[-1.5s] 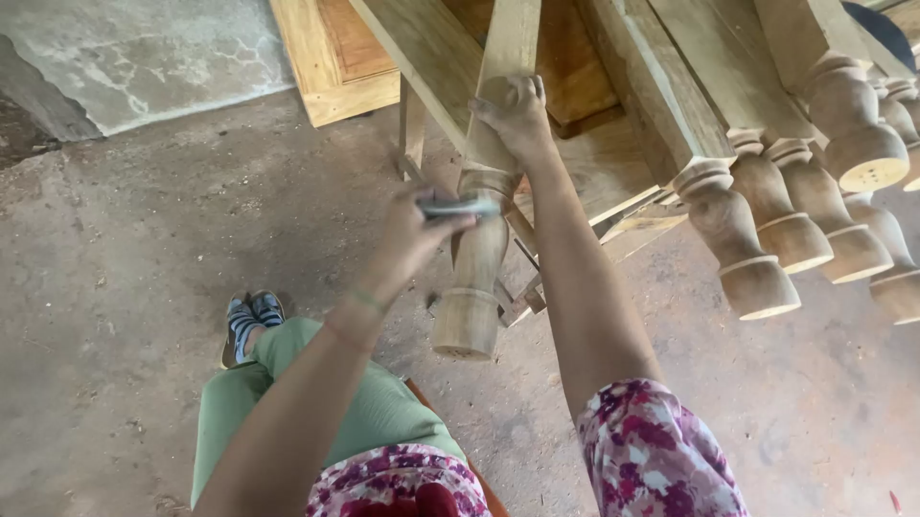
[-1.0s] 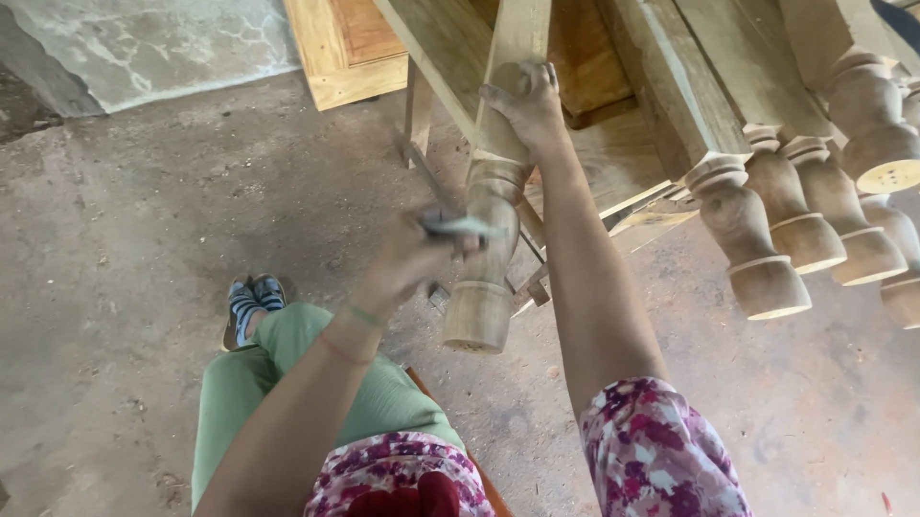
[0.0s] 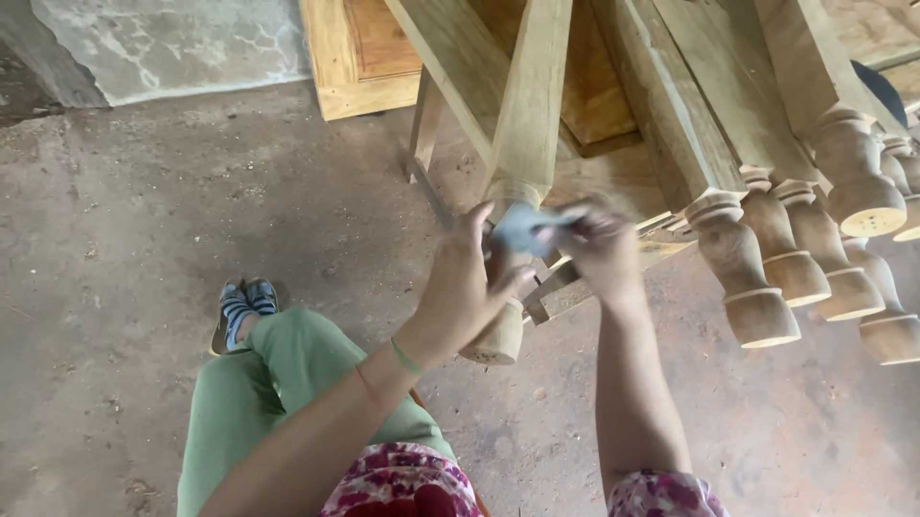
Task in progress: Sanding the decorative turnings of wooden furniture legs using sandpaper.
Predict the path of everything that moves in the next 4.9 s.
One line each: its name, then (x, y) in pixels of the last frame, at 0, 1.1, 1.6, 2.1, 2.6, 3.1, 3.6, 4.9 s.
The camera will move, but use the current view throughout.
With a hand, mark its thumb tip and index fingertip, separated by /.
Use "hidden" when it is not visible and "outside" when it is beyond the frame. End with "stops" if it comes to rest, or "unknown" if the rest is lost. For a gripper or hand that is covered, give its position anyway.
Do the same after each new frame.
turned wooden furniture leg: (520, 161) (521, 156) (525, 154) (522, 140) (525, 129) (527, 130) (540, 153) (544, 164)
folded dark grey sandpaper: (526, 230) (531, 189) (543, 194) (511, 184) (492, 183) (492, 188) (548, 197) (593, 265)
left hand: (530, 263)/(490, 206) (511, 351)/(527, 335) (508, 352)/(528, 328) (511, 356)/(527, 337) (508, 351)/(523, 340) (513, 354)/(531, 341) (526, 358)/(534, 337) (539, 284)/(546, 214)
right hand: (556, 230)/(556, 215) (505, 201)/(525, 188) (507, 203)/(534, 196) (503, 205)/(513, 185) (498, 201)/(499, 180) (496, 206)/(501, 187) (533, 195)/(543, 192) (586, 253)/(599, 248)

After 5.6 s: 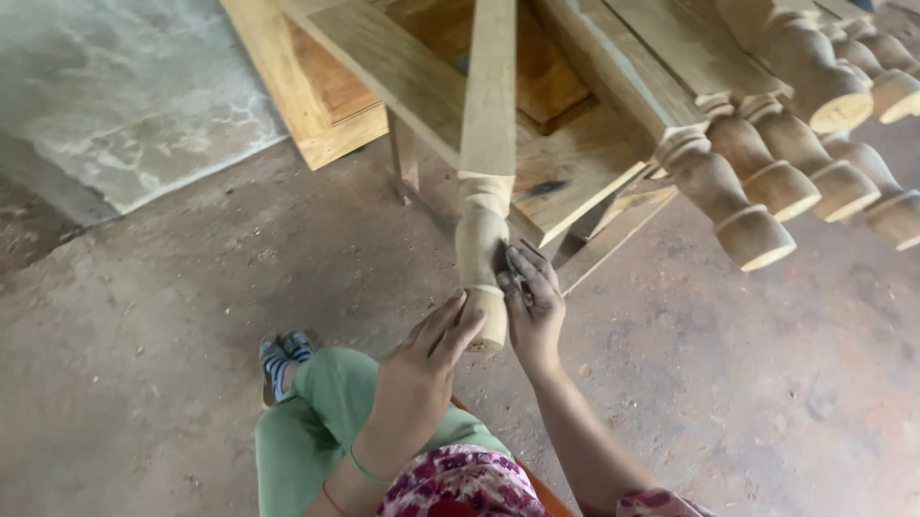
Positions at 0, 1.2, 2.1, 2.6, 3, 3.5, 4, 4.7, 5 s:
turned wooden furniture leg: (487, 155) (466, 162) (466, 160) (461, 157) (464, 158) stops
folded dark grey sandpaper: (513, 269) (511, 295) (482, 261) (470, 254) (472, 241) (459, 234) (437, 221) (446, 209) (450, 210)
left hand: (461, 348)/(479, 310) (452, 336)/(453, 286) (453, 331)/(451, 287) (450, 326)/(447, 287) (450, 326)/(449, 289) (448, 328)/(453, 283) stops
right hand: (499, 280)/(508, 252) (504, 294)/(503, 282) (459, 265)/(473, 248) (442, 264)/(462, 249) (450, 243)/(462, 233) (451, 237)/(458, 224) (441, 230)/(439, 220) (446, 222)/(445, 201) (448, 222)/(448, 203)

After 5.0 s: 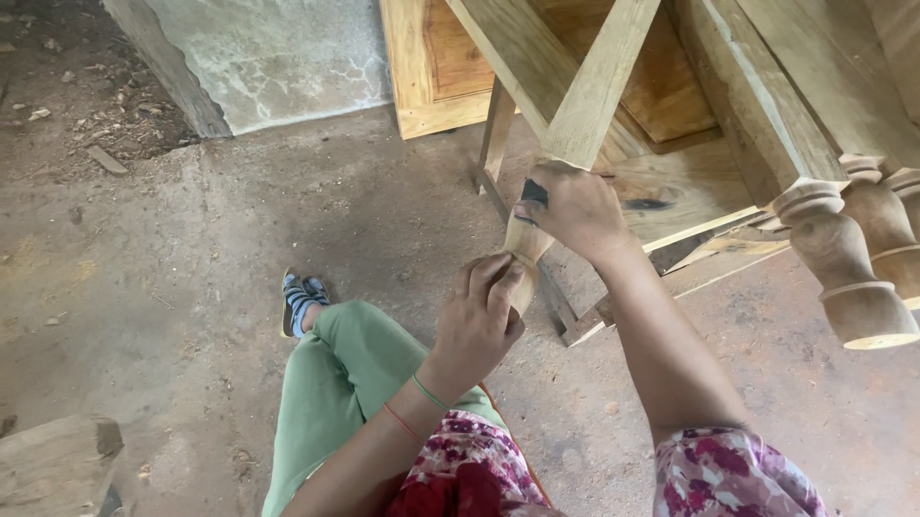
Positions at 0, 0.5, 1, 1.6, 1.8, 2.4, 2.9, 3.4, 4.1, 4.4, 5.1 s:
folded dark grey sandpaper: (533, 195) (543, 203) (545, 204) (550, 201) (560, 202) (548, 250) (545, 252) (558, 233) (552, 251) (544, 245) (530, 214)
right hand: (528, 206)/(534, 188) (528, 209)/(552, 198) (525, 210)/(554, 198) (524, 209)/(555, 198) (533, 203)/(561, 198) (525, 245)/(548, 242) (516, 242)/(542, 246) (535, 217)/(559, 225) (522, 241)/(547, 243) (516, 242)/(546, 237) (512, 224)/(523, 207)

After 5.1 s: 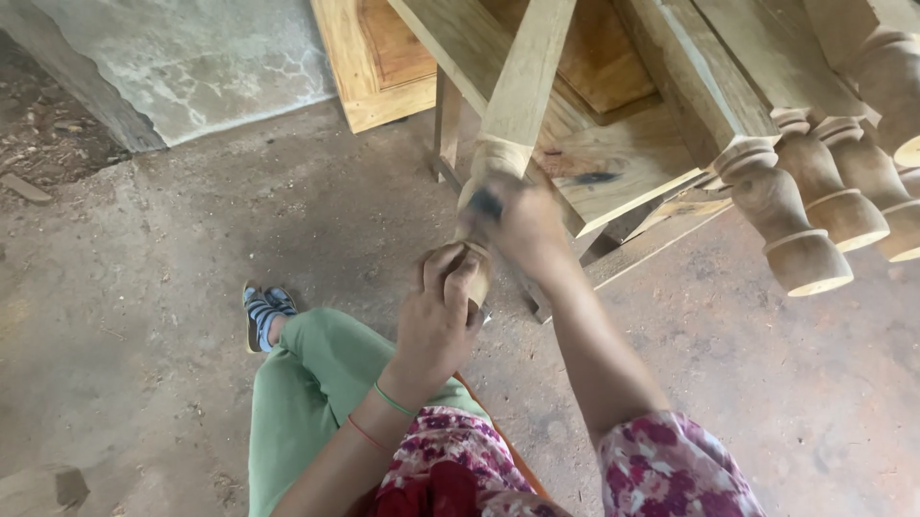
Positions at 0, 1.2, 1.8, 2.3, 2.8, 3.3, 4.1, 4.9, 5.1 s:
turned wooden furniture leg: (507, 128) (516, 127) (507, 130) (511, 131) (515, 116) (512, 119) (524, 157) (520, 158) (526, 152)
folded dark grey sandpaper: (486, 204) (506, 239) (507, 218) (520, 181) (499, 155) (513, 156) (550, 216) (529, 248) (539, 220)
left hand: (462, 300)/(476, 257) (493, 301)/(463, 235) (486, 299)/(455, 238) (486, 299)/(457, 237) (486, 304)/(461, 238) (485, 286)/(457, 245) (501, 344)/(476, 264) (502, 345)/(472, 269) (510, 338)/(465, 266)
right hand: (468, 216)/(478, 198) (477, 228)/(496, 229) (477, 210)/(505, 218) (488, 178)/(519, 187) (480, 160)/(506, 151) (493, 159)/(517, 153) (527, 201)/(536, 214) (497, 237)/(527, 236) (501, 216)/(536, 216)

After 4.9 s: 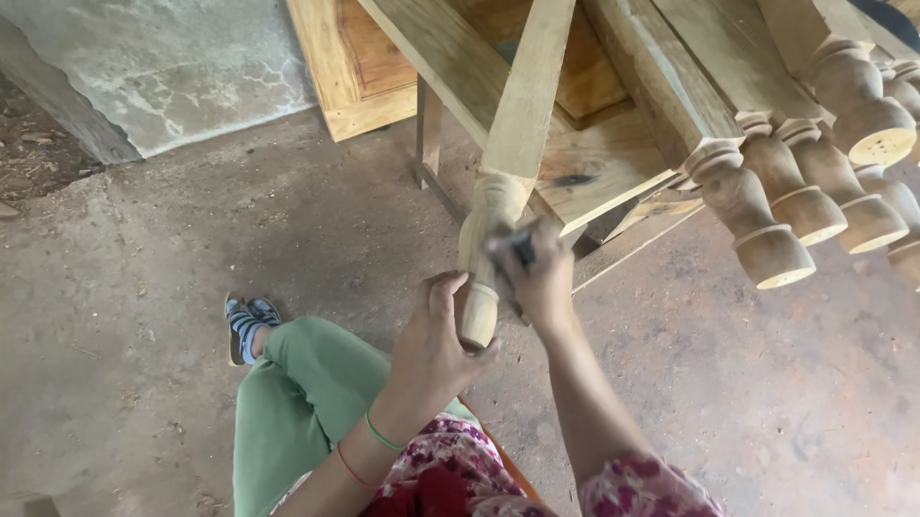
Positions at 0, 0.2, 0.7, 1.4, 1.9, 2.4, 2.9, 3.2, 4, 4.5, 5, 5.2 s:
turned wooden furniture leg: (510, 159) (517, 153) (515, 155) (527, 164) (529, 165) (530, 165) (530, 156) (527, 160) (526, 161) (530, 157) (538, 152) (532, 160)
folded dark grey sandpaper: (519, 248) (529, 221) (537, 228) (547, 243) (550, 213) (544, 204) (516, 199) (508, 217) (532, 272) (539, 274) (601, 262) (607, 288)
left hand: (494, 344)/(464, 270) (502, 337)/(457, 266) (506, 353)/(464, 269) (502, 351)/(486, 286) (527, 366)/(486, 285) (523, 363)/(456, 264) (523, 363)/(451, 264) (528, 362)/(448, 265) (523, 361)/(456, 265) (520, 358)/(472, 263) (527, 340)/(537, 334) (552, 297)/(524, 301)
right hand: (488, 238)/(518, 236) (492, 217)/(526, 216) (507, 216)/(533, 214) (522, 227)/(541, 242) (525, 199)/(550, 214) (518, 199)/(541, 211) (498, 198)/(519, 191) (491, 221)/(507, 216) (503, 268)/(530, 271) (515, 259)/(536, 268) (593, 245)/(595, 257) (594, 268)/(599, 287)

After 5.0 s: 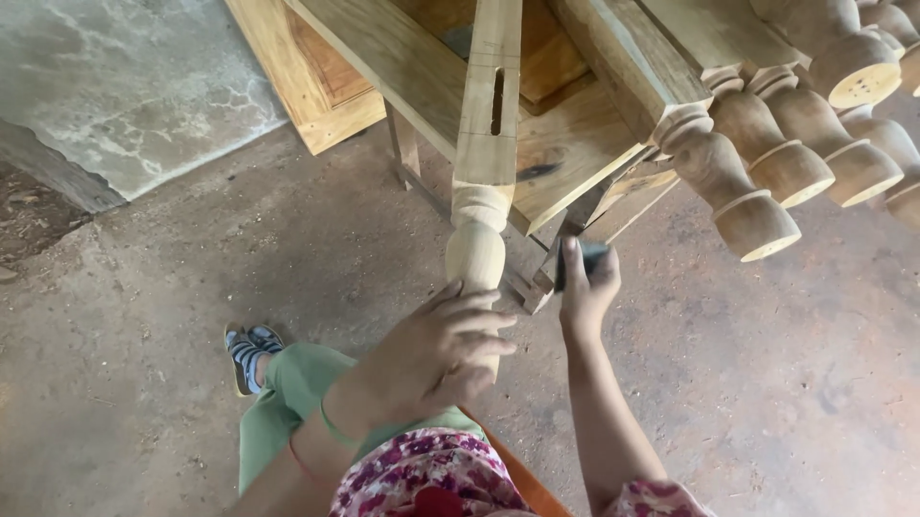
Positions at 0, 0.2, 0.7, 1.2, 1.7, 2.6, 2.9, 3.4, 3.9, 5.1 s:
turned wooden furniture leg: (484, 168) (488, 172) (486, 172) (478, 164) (471, 141) (459, 137) (454, 153) (447, 168) (480, 174) (471, 171)
folded dark grey sandpaper: (584, 260) (594, 286) (575, 249) (516, 194) (487, 187) (436, 182) (497, 163) (512, 187) (541, 221) (526, 214)
left hand: (494, 371)/(512, 355) (524, 314)/(503, 316) (501, 287)/(514, 277) (507, 382)/(489, 328) (489, 384)/(482, 328) (484, 378)/(484, 321) (478, 379)/(474, 318) (484, 391)/(451, 306) (468, 373)/(504, 340) (469, 361)/(489, 337)
right hand: (572, 243)/(577, 256) (578, 267)/(586, 285) (549, 238)/(562, 245) (483, 213)/(499, 179) (474, 204)/(455, 167) (434, 196)/(424, 167) (472, 185)/(468, 150) (489, 200)/(492, 180) (516, 229)/(528, 216) (501, 215)/(519, 208)

